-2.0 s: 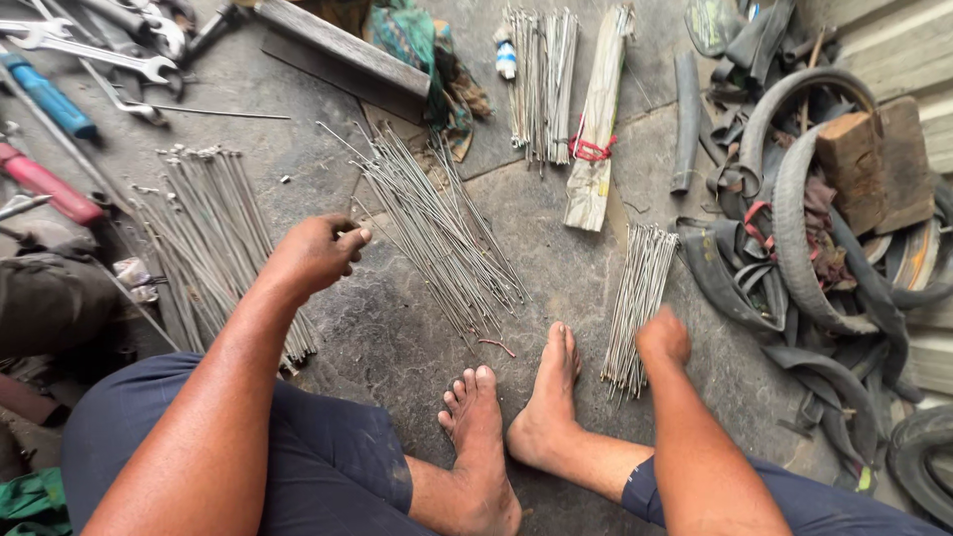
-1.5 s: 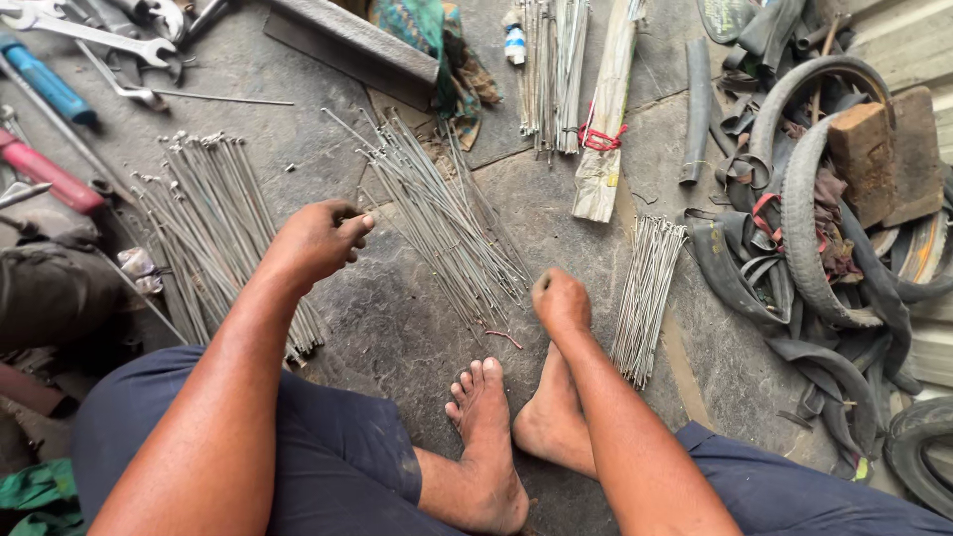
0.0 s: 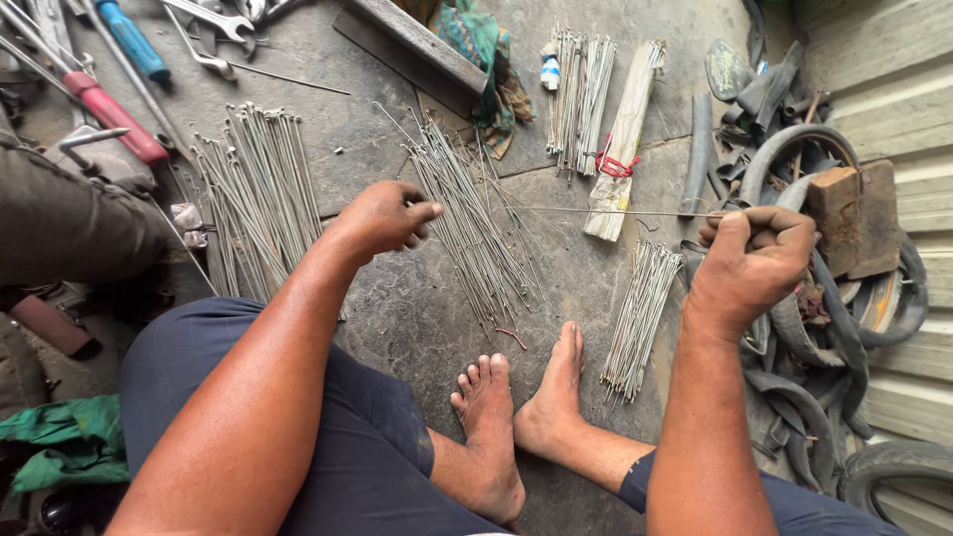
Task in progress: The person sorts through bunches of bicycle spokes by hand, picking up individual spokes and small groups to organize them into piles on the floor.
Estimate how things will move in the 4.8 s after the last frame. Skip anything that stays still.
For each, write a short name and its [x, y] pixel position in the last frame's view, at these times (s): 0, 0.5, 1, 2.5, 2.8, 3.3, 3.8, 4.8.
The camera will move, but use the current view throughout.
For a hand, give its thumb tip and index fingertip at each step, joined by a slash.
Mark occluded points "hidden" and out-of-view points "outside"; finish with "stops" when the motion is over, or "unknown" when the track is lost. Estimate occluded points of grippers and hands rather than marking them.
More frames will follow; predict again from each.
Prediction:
thin metal bicycle spoke: [618, 211] [386, 156] [398, 182] [413, 219] [427, 238] [418, 145] [427, 165] [396, 136]
thin metal bicycle spoke: hidden hidden hidden [685, 251] [577, 202] [515, 202] [480, 225] [469, 221]
left hand: [443, 209]/[435, 214] [429, 162]/[429, 174] [419, 186]/[415, 193] [425, 203]/[423, 209] [436, 210]/[442, 217] [432, 159]/[444, 137] [428, 156]/[443, 142] [417, 152]/[426, 142]
right hand: [737, 215]/[755, 217] [551, 265]/[548, 264] [528, 295]/[532, 293] [726, 240]/[741, 233] [732, 213]/[733, 207] [598, 244]/[593, 239] [516, 272]/[512, 264] [519, 278]/[506, 264]

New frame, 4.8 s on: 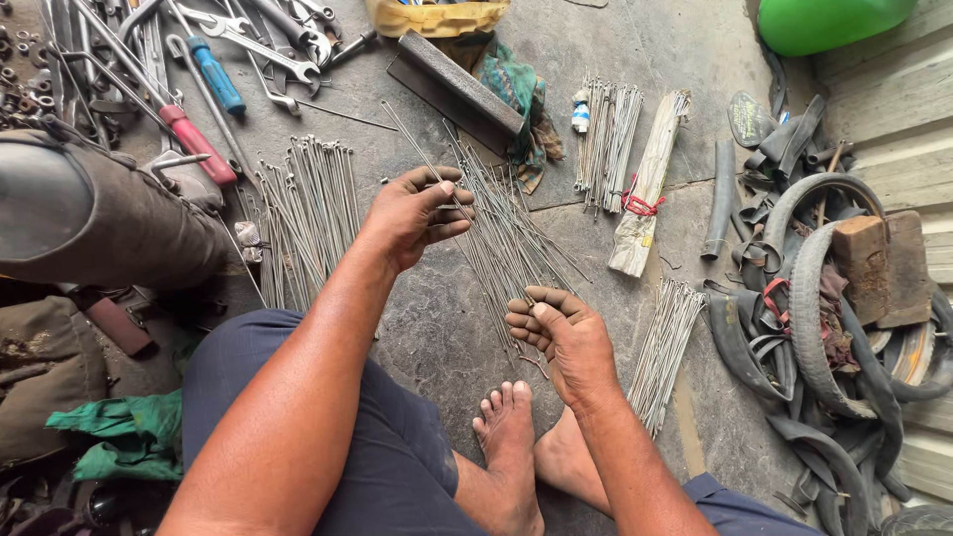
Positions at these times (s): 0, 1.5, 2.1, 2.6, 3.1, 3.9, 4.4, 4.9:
thin metal bicycle spoke: [494, 247] [498, 311] hidden hidden hidden hidden hidden hidden
left hand: [450, 183]/[459, 174] [504, 247]/[507, 247] [477, 250]/[474, 246] [458, 252]/[451, 251] [416, 255]/[425, 246] [412, 257]/[417, 253] [405, 262]/[405, 258] [398, 256]/[400, 253]
right hand: [540, 303]/[528, 290] [494, 294]/[489, 291] [677, 398]/[679, 394] [673, 345]/[691, 362] [632, 299]/[649, 290] [464, 281]/[472, 250] [462, 262]/[465, 246] [443, 254]/[444, 239]

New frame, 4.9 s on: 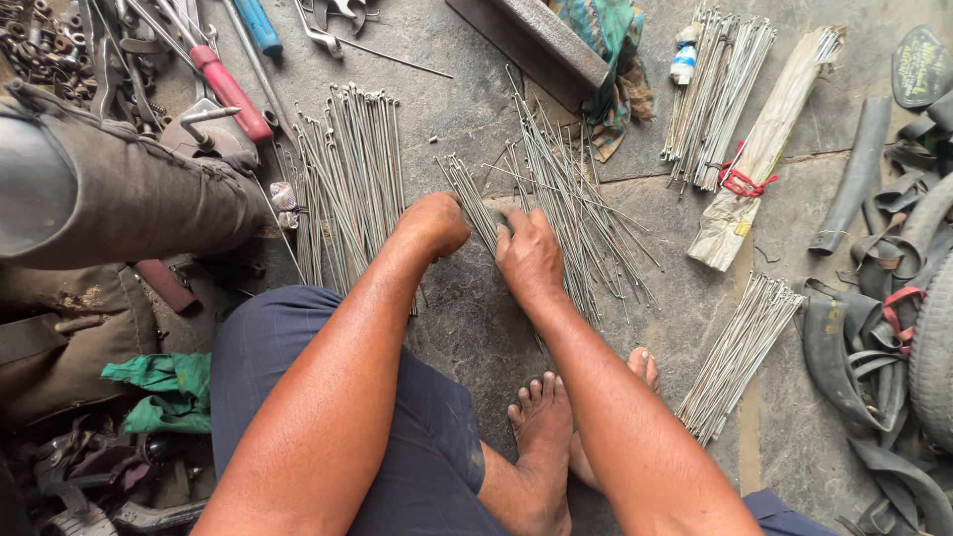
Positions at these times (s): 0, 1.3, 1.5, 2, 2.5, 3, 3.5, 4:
bunch of metal bicycle spokes: [485, 226] [487, 213] [507, 225] [662, 288] [582, 292] [636, 298] [574, 328] [564, 297]
left hand: [452, 230]/[454, 225] [414, 169]/[410, 144] [414, 167]/[410, 142] [440, 169]/[452, 147] [562, 243]/[577, 234] [652, 342]/[692, 297] [626, 358]/[595, 340] [604, 283]/[584, 306]
right hand: [501, 230]/[505, 213] [469, 200]/[483, 188] [473, 197]/[495, 183] [689, 257]/[665, 307] [581, 239]/[577, 293] [551, 304]/[563, 268] [508, 290]/[507, 291] [516, 305]/[519, 280]

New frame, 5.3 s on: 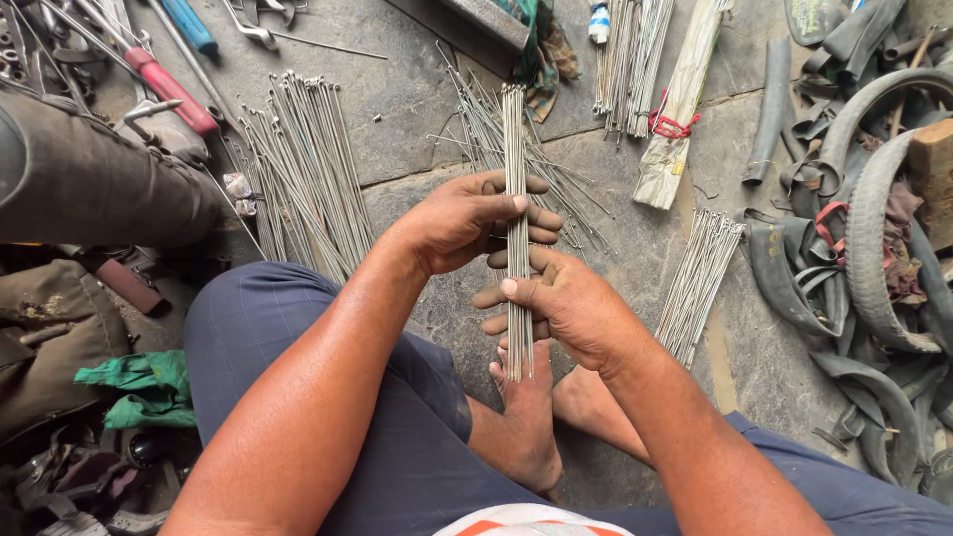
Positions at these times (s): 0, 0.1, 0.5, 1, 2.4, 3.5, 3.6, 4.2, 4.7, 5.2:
bunch of metal bicycle spokes: [517, 231] [518, 231] [523, 228] [532, 217] [530, 221] [533, 227] [534, 227] [533, 224] [519, 205] [506, 237]
left hand: [520, 195]/[542, 186] [521, 198]/[542, 184] [520, 201]/[547, 173] [521, 196]/[540, 173] [516, 194]/[518, 192] [519, 198]/[521, 196] [520, 200]/[522, 197] [525, 195]/[530, 203] [424, 149]/[379, 86] [482, 159]/[478, 139]
right hand: [504, 280]/[490, 261] [507, 280]/[492, 263] [531, 269]/[506, 263] [531, 257]/[513, 252] [537, 253]/[520, 260] [533, 258]/[526, 263] [534, 257]/[525, 260] [523, 262]/[512, 262] [537, 250]/[508, 256] [511, 265]/[486, 267]

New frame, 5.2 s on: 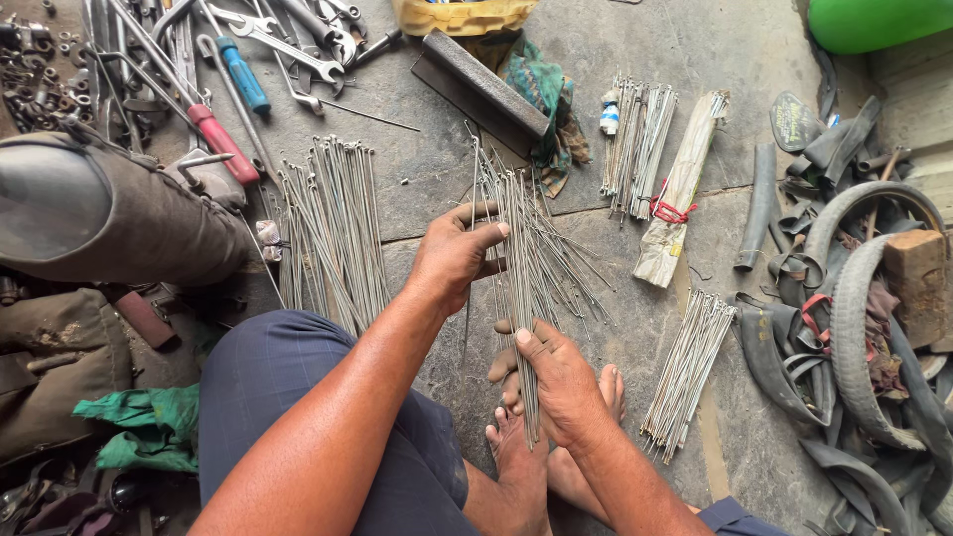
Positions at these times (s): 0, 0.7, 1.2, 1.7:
right hand: [524, 328]/[499, 327] [524, 330]/[503, 325] [527, 328]/[504, 326] [511, 343]/[494, 322]

